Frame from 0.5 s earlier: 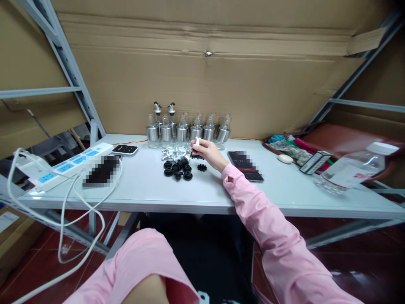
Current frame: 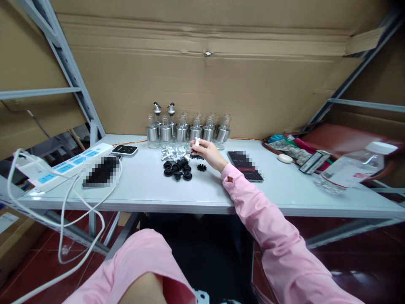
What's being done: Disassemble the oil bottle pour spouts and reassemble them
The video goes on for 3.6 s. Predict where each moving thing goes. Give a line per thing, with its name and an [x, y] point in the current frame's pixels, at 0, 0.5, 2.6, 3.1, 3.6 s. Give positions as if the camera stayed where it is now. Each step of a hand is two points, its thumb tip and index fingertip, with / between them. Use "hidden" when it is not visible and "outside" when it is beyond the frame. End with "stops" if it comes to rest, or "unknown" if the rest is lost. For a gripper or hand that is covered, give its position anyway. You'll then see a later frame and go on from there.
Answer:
silver pour spout body: [197, 142] [196, 142] [192, 149] stops

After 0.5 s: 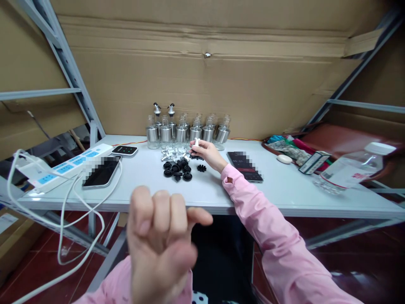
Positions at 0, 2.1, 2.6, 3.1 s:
silver pour spout body: [196, 143] [192, 150] stops

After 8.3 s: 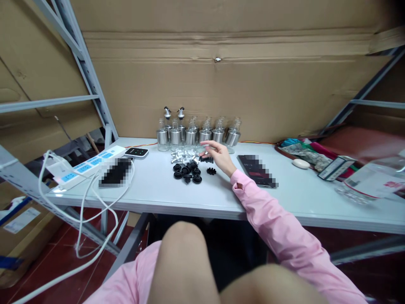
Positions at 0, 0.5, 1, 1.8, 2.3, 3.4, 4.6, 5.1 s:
silver pour spout body: [206, 149] [203, 146] [203, 144] [203, 144] hidden [198, 147] [197, 144] [193, 142]
black rubber spout stopper: hidden [205, 149] hidden hidden hidden [201, 149] [201, 145] [198, 144]

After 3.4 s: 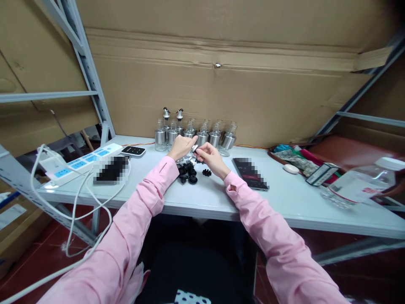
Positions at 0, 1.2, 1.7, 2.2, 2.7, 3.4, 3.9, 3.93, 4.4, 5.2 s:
silver pour spout body: [195, 149] [194, 146] [190, 143] [174, 139] [179, 152] hidden hidden hidden hidden hidden
black rubber spout stopper: [198, 150] [199, 147] [195, 145] [209, 141] [198, 153] [190, 169] stops
left hand: [196, 137]/[189, 151] [193, 135]/[187, 148] [188, 130]/[183, 144] [172, 129]/[171, 143] [179, 149]/[178, 152] [179, 146]/[176, 146] [176, 138]/[172, 143] [176, 138]/[172, 143] [171, 152]/[173, 154] [172, 133]/[172, 130]
right hand: [196, 149]/[201, 151] [201, 142]/[196, 154] [193, 148]/[194, 149] [207, 144]/[208, 141] [202, 155]/[197, 149] [191, 171]/[189, 166] [195, 161]/[190, 161] [196, 160]/[191, 158] [193, 162]/[190, 157] [196, 154]/[194, 152]

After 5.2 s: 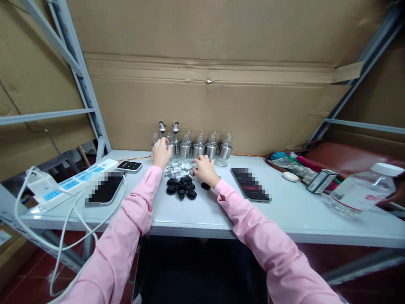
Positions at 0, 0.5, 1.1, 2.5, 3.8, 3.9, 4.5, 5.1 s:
glass oil bottle with steel sleeve: [177, 147] [177, 147] [183, 126] [206, 159] [208, 151] [207, 151] [170, 143] [171, 147]
silver pour spout with black stopper: [175, 128] [175, 127] [183, 109] [207, 140] [204, 137] [202, 137] [159, 120] [163, 129]
black spout lever cap: [176, 123] [177, 122] [184, 102] [207, 130] [205, 132] [203, 131] [160, 114] [164, 125]
left hand: [168, 147]/[169, 143] [176, 130]/[177, 122] [185, 113]/[185, 103] [223, 156]/[212, 151] [213, 143]/[214, 134] [211, 143]/[210, 138] [170, 126]/[166, 123] [171, 134]/[168, 132]
right hand: [194, 166]/[192, 164] [196, 162]/[193, 161] [199, 154]/[197, 146] unknown

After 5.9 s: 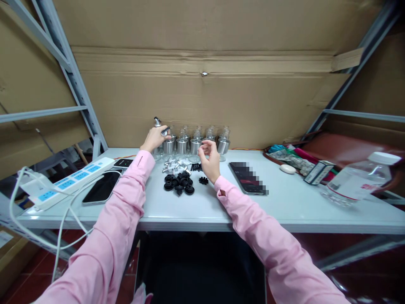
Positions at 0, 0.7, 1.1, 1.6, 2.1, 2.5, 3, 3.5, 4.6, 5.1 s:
silver pour spout with black stopper: [165, 132] [163, 130] [167, 130] [188, 151] [192, 152] [192, 153] [191, 148] [186, 146] stops
black spout lever cap: [166, 129] [163, 126] [168, 127] [192, 150] [195, 154] [195, 151] [209, 150] [205, 163] [212, 169] [211, 169]
left hand: [171, 137]/[169, 135] [167, 135]/[165, 126] [171, 137]/[170, 131] [190, 162]/[188, 155] [190, 161]/[192, 154] [196, 166]/[187, 163] [191, 159]/[189, 156] [187, 158]/[184, 156] stops
right hand: [200, 149]/[202, 143] [203, 148]/[204, 143] [204, 147]/[205, 143] [194, 152]/[194, 146] [195, 150]/[195, 156] [192, 154]/[194, 149] [211, 144]/[206, 152] [204, 163]/[203, 165] [212, 169]/[210, 168] [211, 167]/[209, 164]

